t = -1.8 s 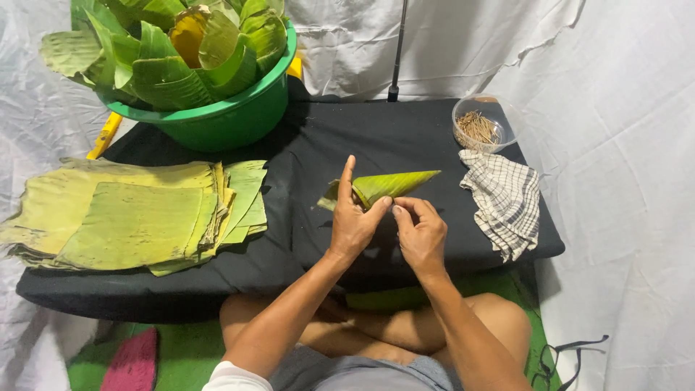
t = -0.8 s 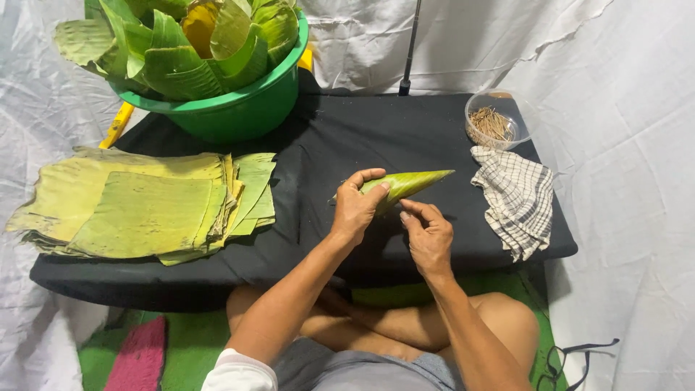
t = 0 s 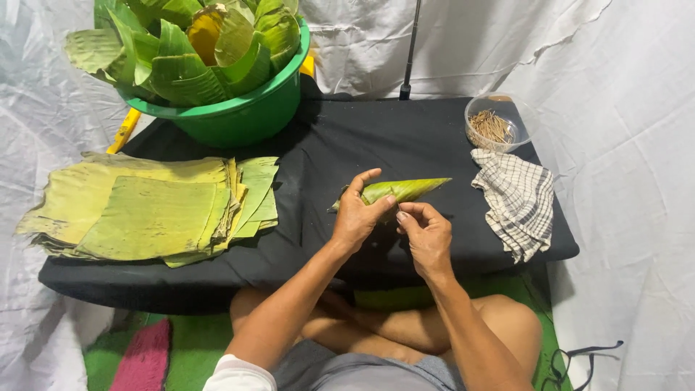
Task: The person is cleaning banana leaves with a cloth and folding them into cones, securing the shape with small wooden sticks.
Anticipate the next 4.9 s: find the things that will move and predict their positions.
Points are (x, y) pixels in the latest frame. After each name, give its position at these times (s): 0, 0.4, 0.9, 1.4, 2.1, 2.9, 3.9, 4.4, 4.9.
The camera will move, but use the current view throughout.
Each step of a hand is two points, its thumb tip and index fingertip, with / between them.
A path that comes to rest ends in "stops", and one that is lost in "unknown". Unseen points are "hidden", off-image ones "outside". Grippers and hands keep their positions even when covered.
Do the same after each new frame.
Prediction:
banana leaf cone: (395, 191) (395, 192) (395, 194) (384, 191) (393, 173) (395, 186) (387, 184) stops
small wooden stick: (395, 209) (394, 209) (394, 211) (380, 218) (388, 205) (381, 206) hidden hidden hidden
left hand: (394, 201)/(377, 168) (393, 203)/(377, 171) (395, 203)/(384, 173) (383, 205)/(385, 157) (407, 221)/(388, 184) (402, 212)/(382, 180) (395, 212)/(365, 174) (394, 214)/(365, 176) (395, 206)/(364, 175)
right hand: (398, 215)/(401, 207) (397, 215)/(401, 208) (396, 216)/(400, 208) (406, 212)/(410, 194) (412, 216)/(418, 199) (405, 214)/(414, 199) (382, 212)/(394, 211) (390, 212)/(392, 213) (406, 206)/(407, 196)

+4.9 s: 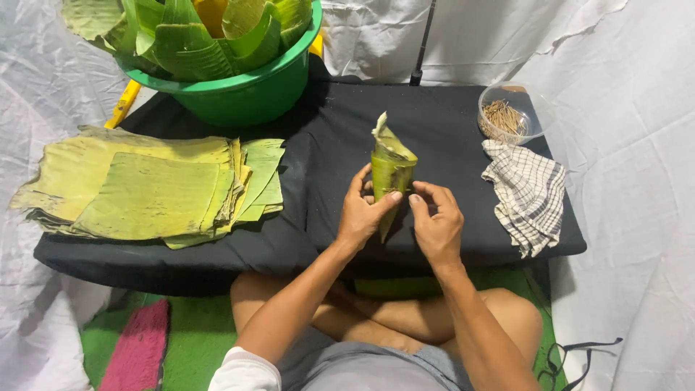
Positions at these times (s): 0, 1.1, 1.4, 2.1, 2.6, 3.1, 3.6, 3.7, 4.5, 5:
banana leaf cone: (391, 175) (413, 138) (362, 133) (359, 144) (360, 150) (358, 152) (358, 153) (357, 151) (373, 141) (414, 160)
small wooden stick: hidden (396, 163) (353, 152) (352, 156) (353, 159) hidden hidden hidden hidden hidden
left hand: (402, 196)/(370, 163) (406, 160)/(389, 146) (366, 153)/(354, 140) (366, 160)/(355, 148) (367, 163)/(354, 154) (366, 165)/(350, 155) (365, 165)/(349, 156) (365, 165)/(349, 155) (377, 169)/(366, 146) (403, 207)/(399, 161)
right hand: (414, 196)/(415, 186) (374, 201)/(380, 176) (393, 218)/(395, 194) (387, 230)/(386, 216) (399, 229)/(393, 218) (404, 236)/(391, 220) (401, 238)/(393, 237) (399, 241)/(391, 237) (494, 126)/(495, 117) (425, 163)/(426, 147)

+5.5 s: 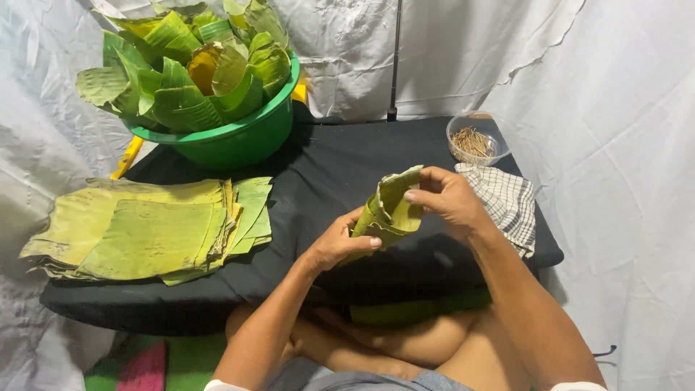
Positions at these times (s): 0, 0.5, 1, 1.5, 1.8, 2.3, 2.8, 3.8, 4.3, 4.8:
banana leaf cone: (387, 213) (381, 236) (378, 245) (372, 222) (374, 206) (377, 193) (332, 162) (193, 17) (206, 47) (202, 64)
left hand: (383, 245)/(386, 215) (373, 261)/(384, 237) (367, 265)/(378, 247) (369, 248)/(371, 218) (382, 242)/(366, 189) (361, 218)/(354, 198) (328, 186)/(311, 156) outside (175, 21)/(179, 25) (86, 148)/(75, 133)
right hand: (403, 197)/(406, 182) (392, 209)/(387, 194) (387, 215)/(378, 213) (393, 202)/(380, 190) (375, 216)/(378, 204) (387, 207)/(390, 197) (342, 184)/(349, 156) (214, 23)/outside (236, 48)/(223, 19) (215, 206)/(217, 193)

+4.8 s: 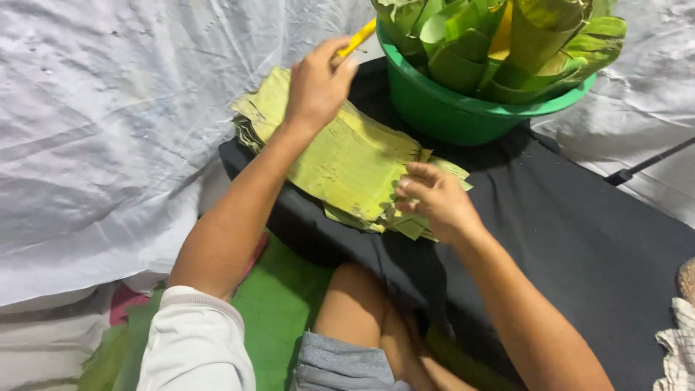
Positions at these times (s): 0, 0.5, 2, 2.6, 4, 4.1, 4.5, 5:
rectangular banana leaf piece: (342, 165) (340, 163) (506, 239) (567, 298) (557, 291) (558, 292) (581, 305) (557, 290)
white checkered cloth: (680, 353) (680, 353) (680, 353) outside (600, 317) (605, 324) (529, 286) (584, 324)
left hand: (349, 64)/(348, 42) (304, 130)/(293, 107) (460, 200)/(468, 162) (521, 252)/(523, 223) (502, 262)/(520, 245) (502, 262)/(519, 246) (503, 263)/(515, 246) (509, 265)/(517, 262)
right hand: (406, 186)/(406, 168) (394, 180)/(410, 173) (556, 262)/(566, 253) (670, 342)/outside (602, 302)/(620, 292) (625, 308)/(632, 305) (509, 268)/(526, 257) (573, 304)/(592, 296)

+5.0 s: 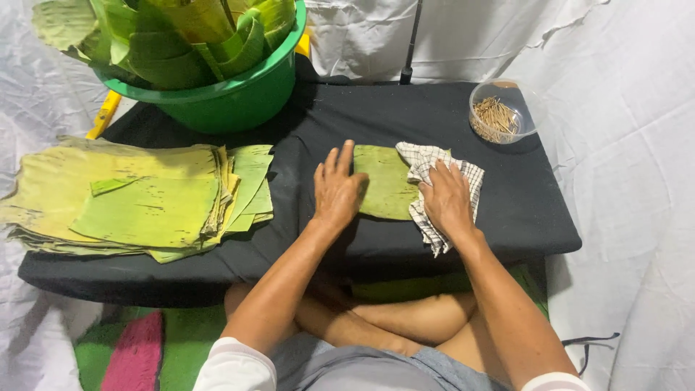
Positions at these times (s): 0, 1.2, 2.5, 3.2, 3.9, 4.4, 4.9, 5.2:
rectangular banana leaf piece: (400, 182) (403, 183) (407, 182) (406, 159) (402, 174) (427, 172) (401, 175) (386, 174)
white checkered cloth: (441, 193) (448, 175) (511, 187) (511, 187) (521, 178) (384, 181) (459, 176) (414, 165)
left hand: (359, 186)/(364, 181) (377, 214)/(365, 179) (359, 164)/(364, 138) (351, 185)/(361, 184) (354, 202)/(355, 173) (358, 195)/(352, 170) stops
right hand: (421, 185)/(431, 170) (456, 157)/(451, 141) (435, 164)/(429, 141) (441, 195)/(441, 191) (543, 167)/(556, 144) (361, 174)/(371, 143) (453, 161)/(457, 143) (420, 142)/(421, 120)

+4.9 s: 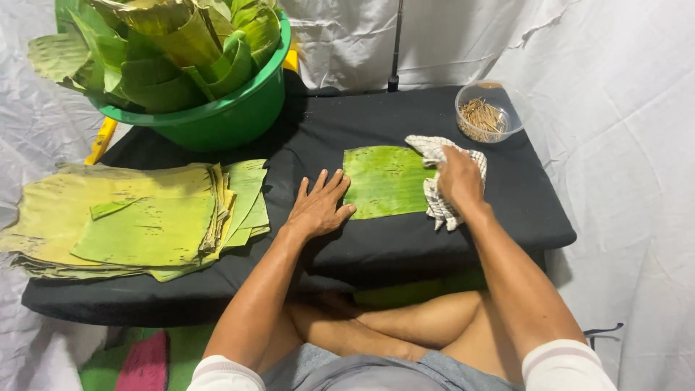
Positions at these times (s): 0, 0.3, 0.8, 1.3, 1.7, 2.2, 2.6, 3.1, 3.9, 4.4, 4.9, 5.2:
rectangular banana leaf piece: (391, 181) (377, 181) (386, 182) (418, 176) (391, 181) (385, 185) (391, 182) (396, 148) (381, 182) (380, 185) (358, 186) (362, 188)
white checkered cloth: (447, 178) (401, 171) (429, 169) (386, 191) (464, 183) (490, 179) (490, 179) (490, 179) (490, 179) (477, 186) (383, 195) (402, 186)
left hand: (351, 206)/(344, 180) (352, 206)/(345, 180) (353, 208)/(345, 181) (354, 206)/(344, 182) (350, 206)/(343, 179) (350, 210)/(345, 182) (348, 210)/(348, 177) (352, 184)/(322, 152) (335, 190)/(315, 153) (343, 203)/(342, 184) stops
right hand: (442, 165)/(444, 147) (406, 148)/(405, 128) (409, 161)/(415, 141) (365, 176)/(364, 157) (446, 175)/(451, 153) (390, 168)/(388, 137) (394, 156)/(391, 145) (432, 145)/(435, 140) (437, 203)/(436, 198) (468, 171)/(476, 157) (370, 175)/(376, 151) (384, 176)/(387, 155)

